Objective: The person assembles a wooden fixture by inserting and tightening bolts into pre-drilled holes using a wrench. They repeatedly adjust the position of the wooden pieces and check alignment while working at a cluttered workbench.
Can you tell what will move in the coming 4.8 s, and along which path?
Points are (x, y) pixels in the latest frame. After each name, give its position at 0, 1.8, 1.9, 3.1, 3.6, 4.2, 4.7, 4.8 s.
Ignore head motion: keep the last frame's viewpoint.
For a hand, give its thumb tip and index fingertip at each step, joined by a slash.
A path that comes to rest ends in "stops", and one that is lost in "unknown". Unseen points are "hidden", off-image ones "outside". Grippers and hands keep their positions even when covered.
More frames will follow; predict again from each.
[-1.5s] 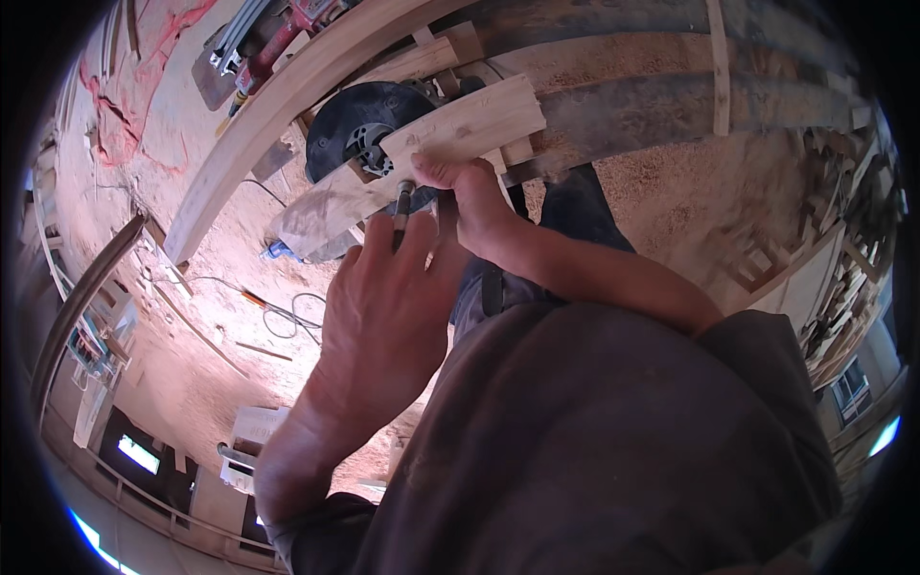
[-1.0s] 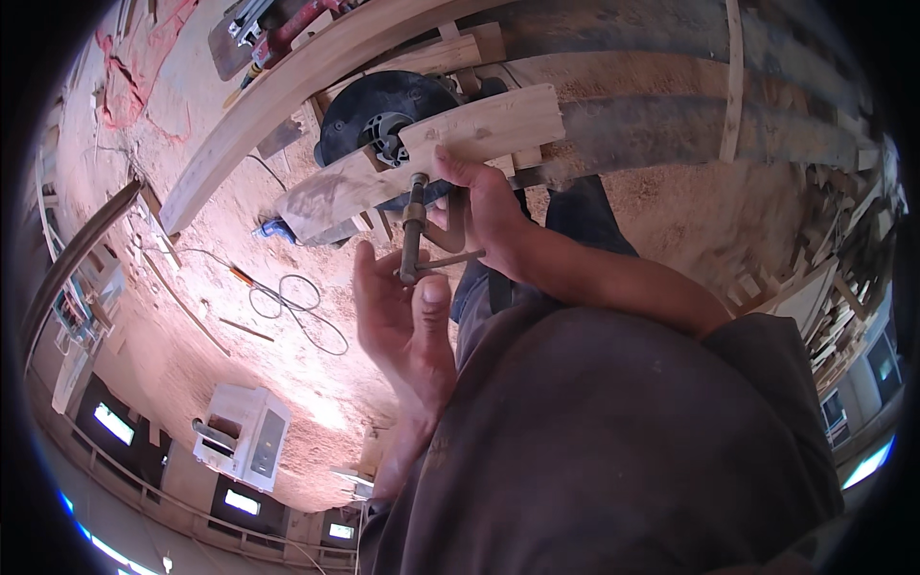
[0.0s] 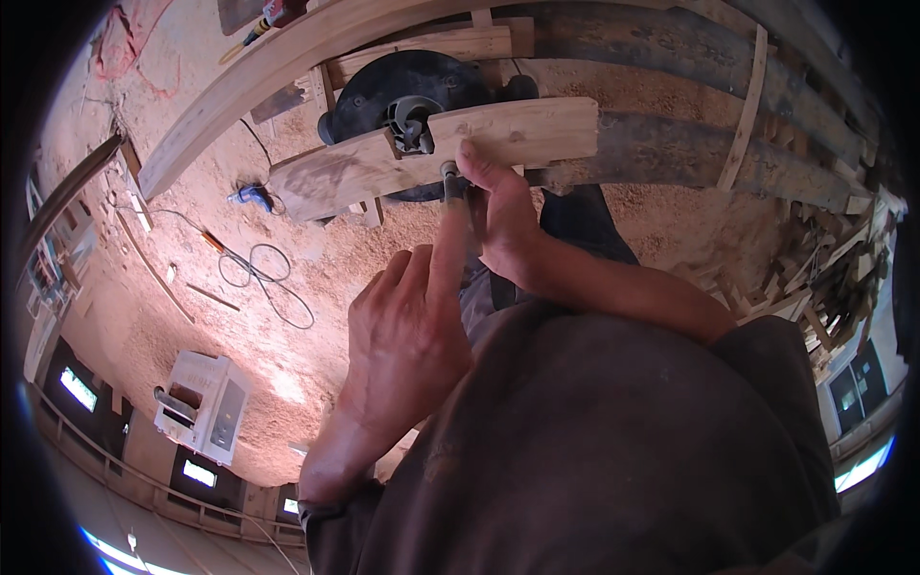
metal C-clamp with T-handle: (464, 208) (464, 275) (465, 276) (470, 219) (472, 226) (478, 238) (449, 280) (434, 280)
left hand: (442, 295)/(451, 215) (426, 323)/(410, 294) (417, 320)/(397, 292) (447, 208)/(442, 179) (441, 185)/(451, 171) (429, 179)/(430, 178) (406, 305)/(402, 281) (401, 317)/(394, 294)
right hand: (460, 145)/(454, 164) (503, 209)/(489, 205) (504, 211)/(490, 206) (459, 209)/(460, 194) (476, 206)/(479, 195) (492, 220)/(495, 208) (492, 226)/(481, 211) (476, 220)/(464, 207)

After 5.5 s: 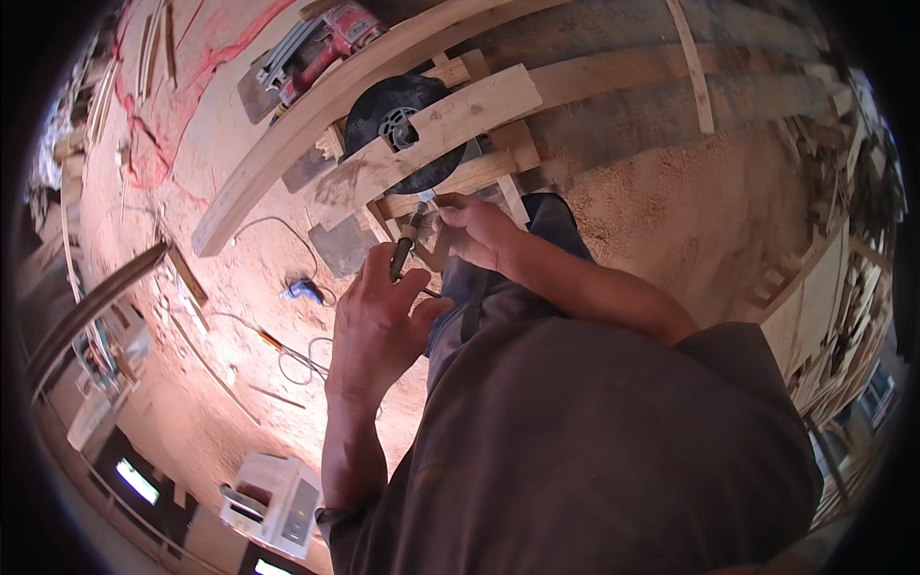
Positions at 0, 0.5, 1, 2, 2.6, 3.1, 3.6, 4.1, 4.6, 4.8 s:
metal C-clamp with T-handle: (427, 241) (407, 227) (392, 226) (400, 212) (404, 210) (389, 204) (399, 203) (388, 199) (395, 207) (402, 208)
left hand: (443, 304)/(423, 283) (404, 255)/(383, 265) (357, 239)/(345, 212) (393, 207)/(391, 201) (394, 206)/(382, 218) (353, 209)/(365, 206) (390, 191)/(400, 173) (408, 193)/(404, 174) stops
right hand: (442, 209)/(428, 204) (427, 208)/(418, 195) (424, 200)/(418, 187) (420, 188)/(408, 173) (420, 187)/(407, 171) (416, 189)/(404, 172) (423, 186)/(407, 176) (424, 201)/(409, 177) stops

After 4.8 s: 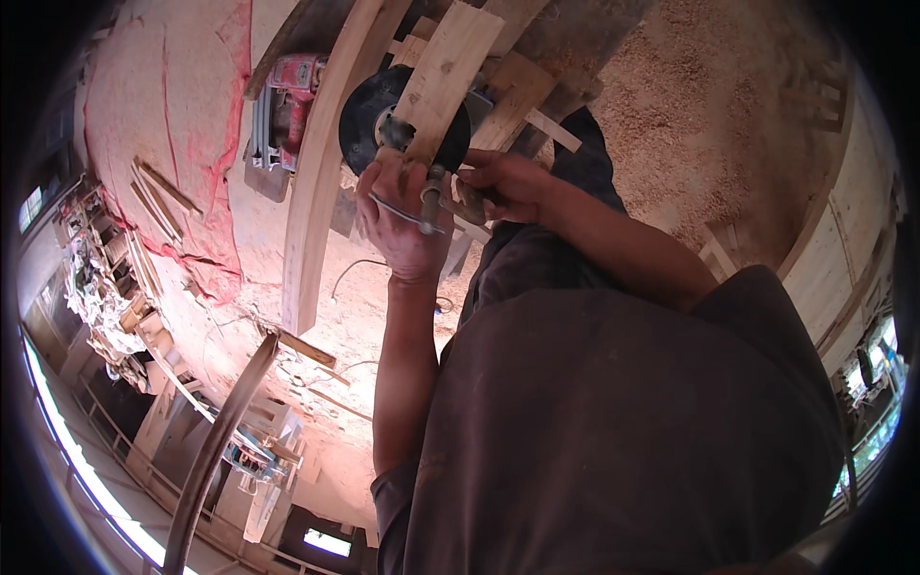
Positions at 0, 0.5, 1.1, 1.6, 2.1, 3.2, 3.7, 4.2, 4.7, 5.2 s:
metal C-clamp with T-handle: (450, 198) (469, 217) (450, 213) (438, 215) (445, 212) (442, 193) (448, 187) (499, 227) (447, 231) (429, 227)
left hand: (441, 178)/(422, 165) (455, 218)/(455, 179) (439, 194)/(405, 153) (431, 209)/(420, 180) (451, 199)/(437, 179) (445, 183)/(426, 162) (445, 186)/(432, 153) (508, 221)/(504, 179) (411, 219)/(389, 158) (391, 198)/(373, 165)
right hand: (464, 175)/(440, 161) (492, 191)/(468, 182) (487, 191)/(463, 178) (476, 189)/(457, 173) (469, 196)/(453, 185) (459, 170)/(450, 166) (461, 164)/(453, 162) (499, 196)/(476, 192) (495, 195)/(472, 186) (479, 203)/(460, 193)

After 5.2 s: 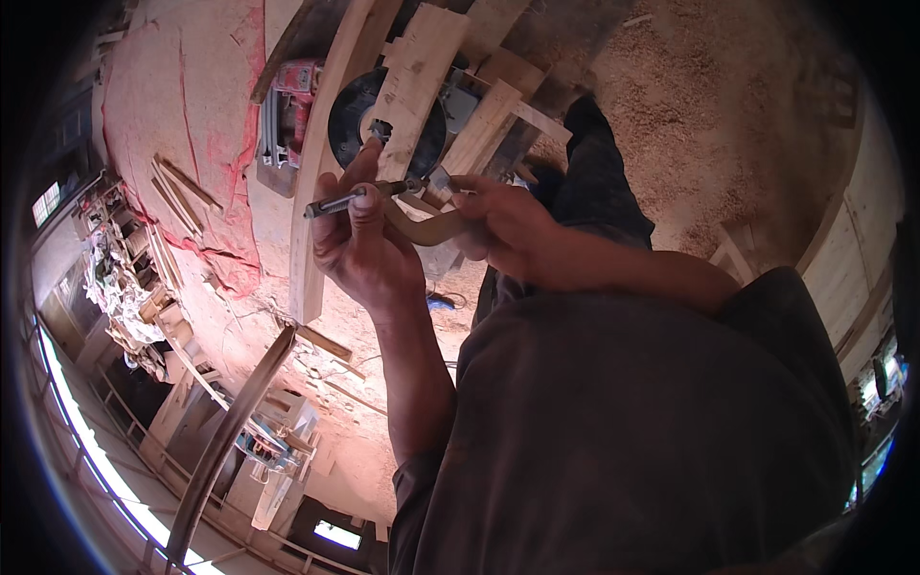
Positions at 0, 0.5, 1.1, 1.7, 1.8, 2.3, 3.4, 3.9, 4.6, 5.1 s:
metal C-clamp with T-handle: (405, 218) (408, 199) (412, 193) (405, 180) (399, 179) (384, 190) (398, 191) (404, 196) (418, 194) (412, 198)
left hand: (356, 191)/(344, 162) (377, 172)/(354, 163) (382, 180)/(369, 164) (373, 174)/(345, 161) (368, 171)/(339, 157) (311, 201)/(323, 187) (322, 192)/(365, 166) (365, 182)/(347, 165) (390, 228)/(376, 194) (357, 214)/(355, 195)
right hand: (459, 196)/(445, 187) (455, 190)/(442, 185) (450, 180)/(438, 181) (440, 163)/(427, 158) (438, 163)/(422, 155) (432, 179)/(415, 147) (434, 187)/(421, 179) (443, 191)/(430, 185) (447, 184)/(438, 185) (453, 190)/(443, 188)

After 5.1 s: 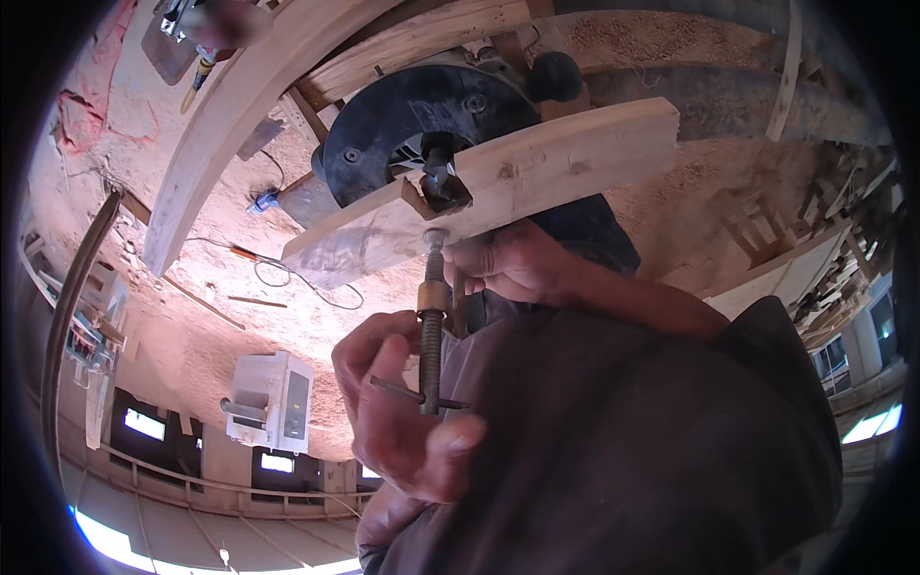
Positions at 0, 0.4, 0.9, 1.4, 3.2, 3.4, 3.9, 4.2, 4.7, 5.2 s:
metal C-clamp with T-handle: (441, 299) (442, 296) (438, 298) (442, 300) (416, 283) (415, 282) (415, 288) (409, 282) (428, 266) (411, 281)
left hand: (428, 389)/(403, 327) (400, 435)/(329, 339) (410, 370)/(444, 339) (467, 384)/(414, 327) (410, 366)/(395, 318) (370, 358)/(403, 320) (419, 407)/(349, 296) (419, 353)/(382, 296) (385, 373)/(443, 338) (446, 351)/(380, 278)
right hand: (458, 258)/(438, 233) (460, 257)/(440, 235) (457, 255)/(441, 240) (461, 261)/(439, 239) (420, 247)/(412, 228) (425, 246)/(412, 225) (415, 253)/(404, 235) (412, 246)/(404, 229) (411, 243)/(402, 220) (416, 253)/(397, 234)

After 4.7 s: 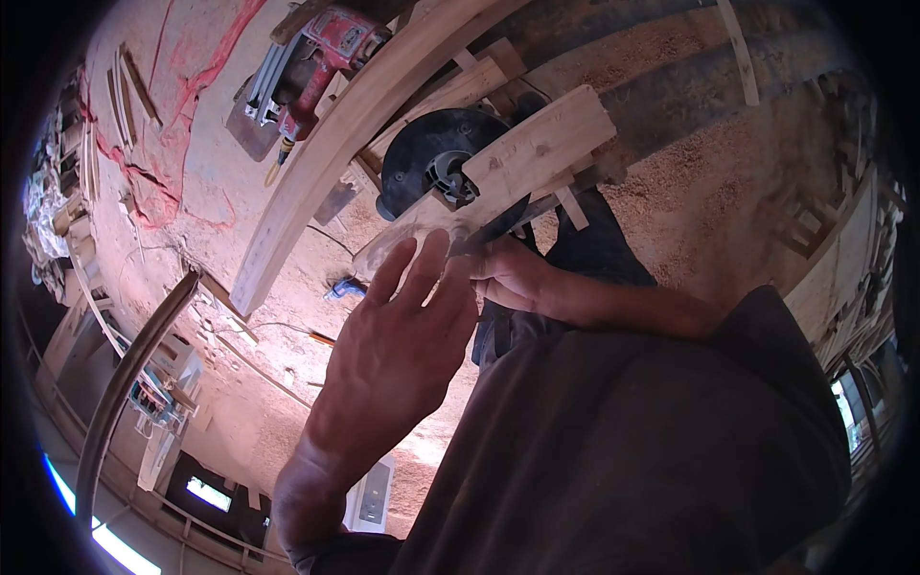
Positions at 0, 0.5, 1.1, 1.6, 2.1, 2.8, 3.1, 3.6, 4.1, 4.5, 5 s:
metal C-clamp with T-handle: (463, 259) (451, 272) (465, 257) (457, 272) (459, 271) (463, 272) (465, 271) (468, 274) (449, 277) (443, 268) (432, 259)
left hand: (426, 328)/(468, 289) (470, 297)/(422, 256) (432, 321)/(452, 269) (436, 338)/(400, 297) (445, 314)/(427, 271) (463, 330)/(443, 277) (451, 333)/(460, 277) (473, 335)/(469, 297) (442, 292)/(432, 281) (457, 324)/(444, 281) (459, 307)/(410, 302)
right hand: (454, 257)/(446, 242) (458, 263)/(444, 252) (456, 258)/(449, 247) (458, 272)/(443, 257) (492, 207)/(452, 230) (485, 215)/(456, 222) (484, 218)/(459, 220) (481, 220)/(461, 216) (462, 257)/(449, 235) (450, 249)/(436, 220) (448, 236)/(431, 208)

